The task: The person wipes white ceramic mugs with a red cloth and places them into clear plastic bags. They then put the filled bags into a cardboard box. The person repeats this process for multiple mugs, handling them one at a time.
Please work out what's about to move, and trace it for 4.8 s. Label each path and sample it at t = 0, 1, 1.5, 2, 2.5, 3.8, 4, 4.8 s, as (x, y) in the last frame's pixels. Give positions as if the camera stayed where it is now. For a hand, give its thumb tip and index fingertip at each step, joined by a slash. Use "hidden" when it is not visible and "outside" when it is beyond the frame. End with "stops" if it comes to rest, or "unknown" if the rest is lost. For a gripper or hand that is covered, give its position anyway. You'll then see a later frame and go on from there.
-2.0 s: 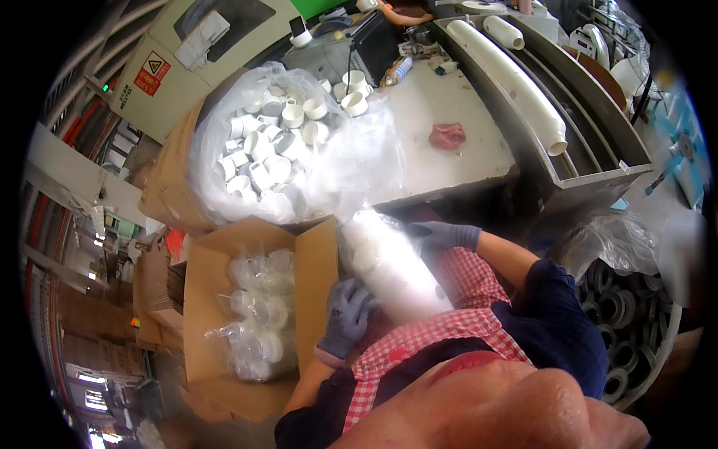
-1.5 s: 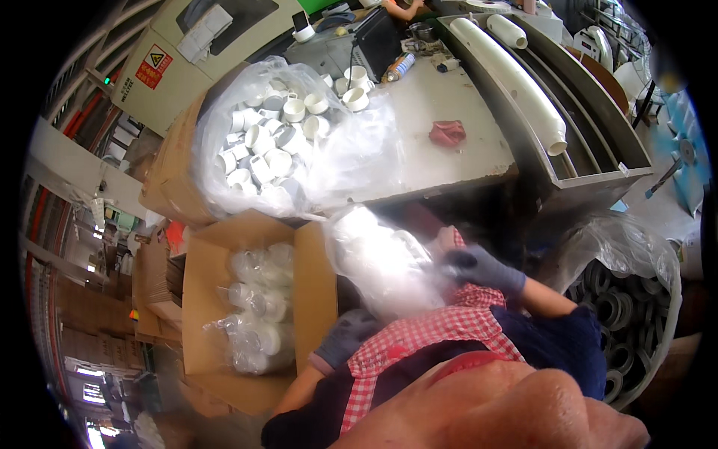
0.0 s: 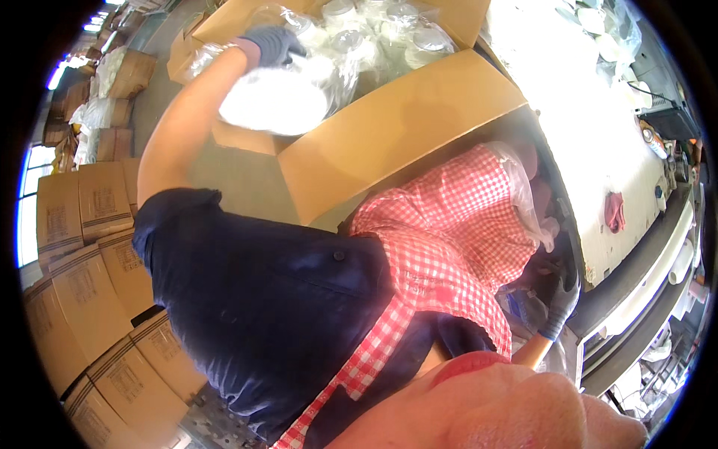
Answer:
white jug in clear plastic wrap: (273, 99) (277, 134) hidden hidden hidden (299, 107) stops
white jug with handle: (635, 321) (635, 321) (638, 315) (680, 317) (633, 287) (590, 177) (599, 197) (597, 223)
red cloth: (614, 211) (614, 211) (614, 211) (614, 211) (614, 211) (593, 202) (604, 202) (609, 237)
left hand: (285, 61)/(298, 50) (292, 97)/(290, 92) (521, 159)/(525, 149) (613, 233)/(637, 225) (644, 267)/(671, 261) (567, 136)/(571, 119) (578, 160)/(595, 140) (575, 201)/(606, 184)
right hand: (557, 271)/(569, 260) (549, 267)/(558, 249) (619, 332)/(629, 346) unknown

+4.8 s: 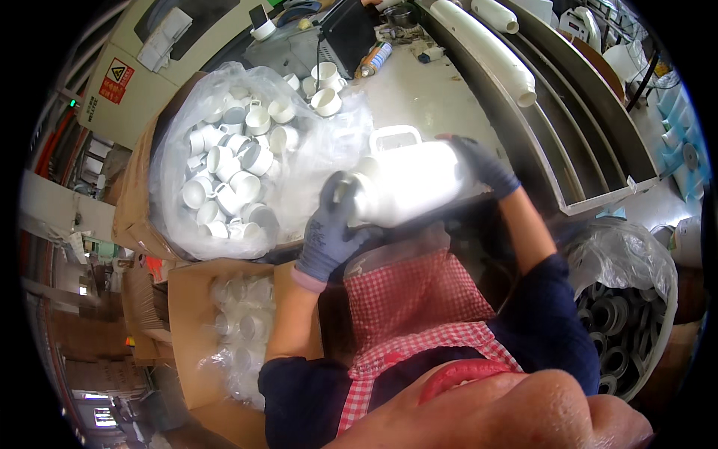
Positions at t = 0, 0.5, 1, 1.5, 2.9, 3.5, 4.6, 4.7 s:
white jug with handle: (406, 182) (413, 156) (405, 169) (319, 163) (378, 224) (371, 230) (362, 283) (369, 278)
red cloth: (447, 140) (389, 188) (393, 152) (458, 135) stops
grey plastic base ring: hidden hidden hidden hidden (447, 152) (386, 196) hidden hidden
left hand: (368, 220)/(352, 182) (361, 189)/(353, 182) (371, 196)/(346, 177) (290, 199)/(278, 183) (334, 258)/(335, 244) (346, 258)/(350, 232) (326, 246)/(329, 221) (339, 240)/(343, 218)
right hand: (448, 142)/(438, 141) (403, 211)/(392, 189) (412, 174)/(406, 153) (601, 244)/(607, 237) (482, 165)/(466, 146) (412, 245)/(388, 204) (408, 209)/(402, 209) (397, 191)/(393, 192)

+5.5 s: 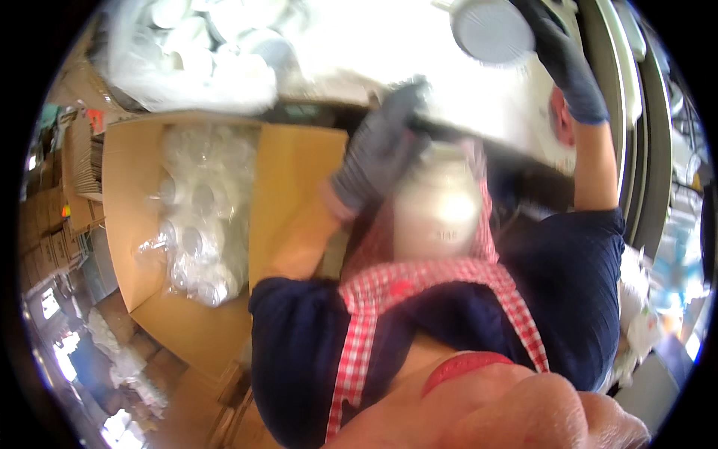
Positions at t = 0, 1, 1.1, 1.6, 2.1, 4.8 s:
white jug with handle: (438, 213) (435, 224) (433, 221) (431, 236) (425, 219) (425, 219)
white cup lid with grey top: (492, 31) (448, 164) (449, 161) (453, 198) (437, 159) (437, 159)
clear plastic bag: hidden hidden hidden hidden (396, 53) (478, 82)
left hand: (428, 145)/(429, 92) (490, 122)/(490, 94) (492, 125)/(474, 107) (479, 171)/(500, 146) (367, 39)/(352, 20) (442, 31)/(458, 21)
right hand: (517, 28)/(505, 10) (463, 116)/(439, 107) (468, 116)/(443, 108) (451, 170)/(450, 151) (428, 62)/(424, 53) (513, 79)/(527, 53)

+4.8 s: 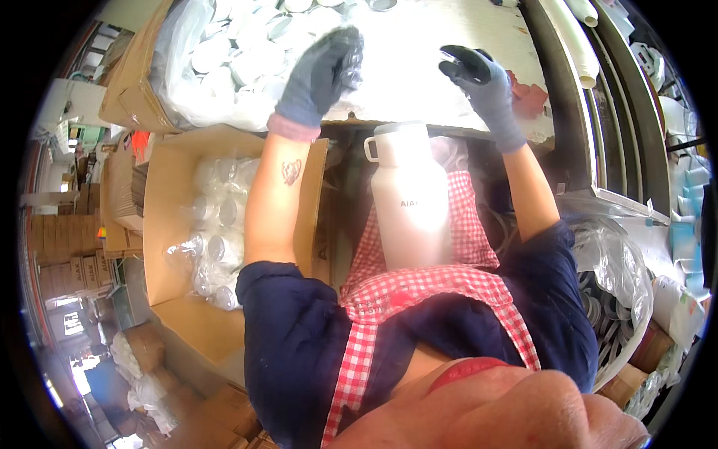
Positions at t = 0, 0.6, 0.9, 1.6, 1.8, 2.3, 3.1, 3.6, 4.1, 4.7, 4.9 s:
white jug with handle: (412, 213) (412, 213) (416, 208) (402, 226) (403, 228) (325, 233) (238, 234) (214, 264) hidden hidden hidden
white jug with handle: (580, 56) (580, 56) hidden hidden hidden hidden hidden (601, 29) (596, 11) (624, 23) (486, 14)
clear plastic bag: (402, 79) (389, 103) (419, 177) (393, 211) (405, 211) (258, 298) (237, 236) (214, 263) hidden hidden hidden
left hand: (352, 51)/(363, 42) (341, 122)/(341, 115) (433, 232)/(441, 222) (362, 314)/(371, 304) (356, 323)/(366, 315) (265, 228)/(274, 203) (233, 199)/(230, 194) (215, 221)/(213, 219) (229, 224)/(219, 195) (428, 103)/outside unknown
right hand: (437, 70)/(441, 47) (437, 91)/(432, 77) (458, 165)/(448, 149) (466, 272)/(453, 258) (478, 253)/(468, 232) (331, 214)/(310, 177) (461, 117)/(446, 95) (625, 59)/(630, 55) unknown

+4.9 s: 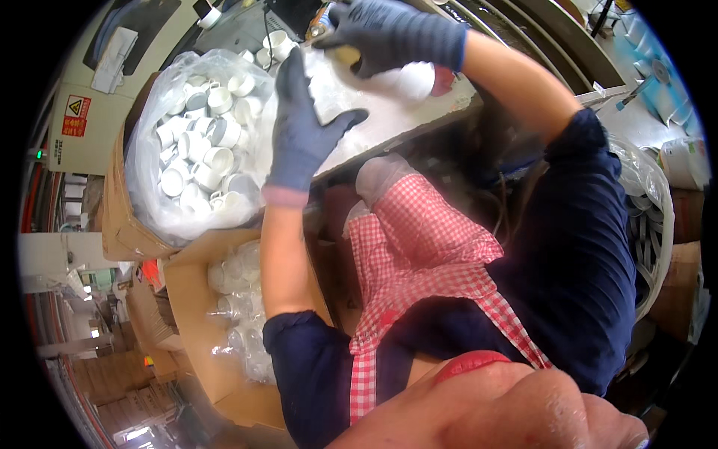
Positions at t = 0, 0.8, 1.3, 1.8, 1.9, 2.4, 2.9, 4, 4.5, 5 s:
white jug with handle: (379, 81) (345, 122) (344, 115) (350, 97) (351, 116) (333, 88) (334, 112) (343, 160) (318, 187) (312, 176)
red cloth: (442, 79) (378, 89) (399, 91) (333, 140) (362, 102) (362, 93) (377, 96) stops
grey plastic base ring: hidden hidden hidden hidden hidden hidden hidden (471, 146) (313, 142) (359, 123)
left hand: (364, 116)/(298, 53) (330, 155)/(306, 135) (337, 157)/(313, 122) (334, 160)/(338, 139) (333, 160)/(341, 138) (303, 137)/(335, 125) (327, 163)/(324, 152) (285, 194)/(304, 184) (309, 216)/(322, 202) (269, 216)/(261, 202)
right hand: (356, 64)/(326, 43) (384, 92)/(375, 79) (404, 81)/(392, 74) (331, 134)/(306, 127) (337, 99)/(321, 95) (362, 110)/(358, 83) (481, 104)/(476, 88) (487, 125)/(479, 121) (337, 157)/(317, 132) (353, 130)/(338, 112)

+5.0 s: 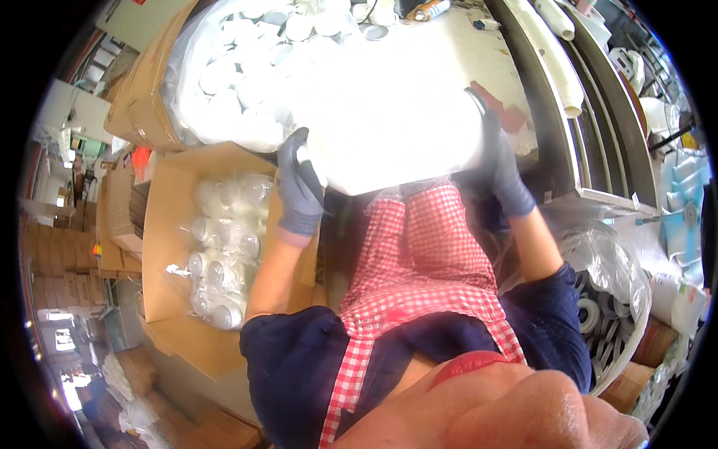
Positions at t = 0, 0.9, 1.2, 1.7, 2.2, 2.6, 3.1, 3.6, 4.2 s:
white jug with handle: (390, 144) (403, 226) (412, 228) (410, 223) (406, 238) (409, 243) (414, 251) (408, 250) (408, 250)
white cup lid with grey top: hidden hidden hidden (352, 40) (402, 172) (396, 179) (406, 193) (395, 183) (395, 183)
clear plastic bag: hidden hidden hidden hidden hidden hidden hidden (376, 102) (394, 90)
left hand: (317, 158)/(312, 134) (396, 177)/(401, 155) (413, 183)/(421, 163) (386, 161)/(346, 107) (379, 153)/(395, 145) (376, 133)/(379, 121) (427, 161)/(421, 149) (367, 117)/(362, 104) (390, 113)/(365, 78)
right hand: (470, 132)/(463, 102) (408, 115)/(395, 109) (269, 57)/(261, 49) (378, 28)/(359, 11) (432, 137)/(419, 125) (409, 130)/(381, 149) (413, 186)/(410, 170) (422, 95)/(428, 76) (438, 44)/(432, 46)

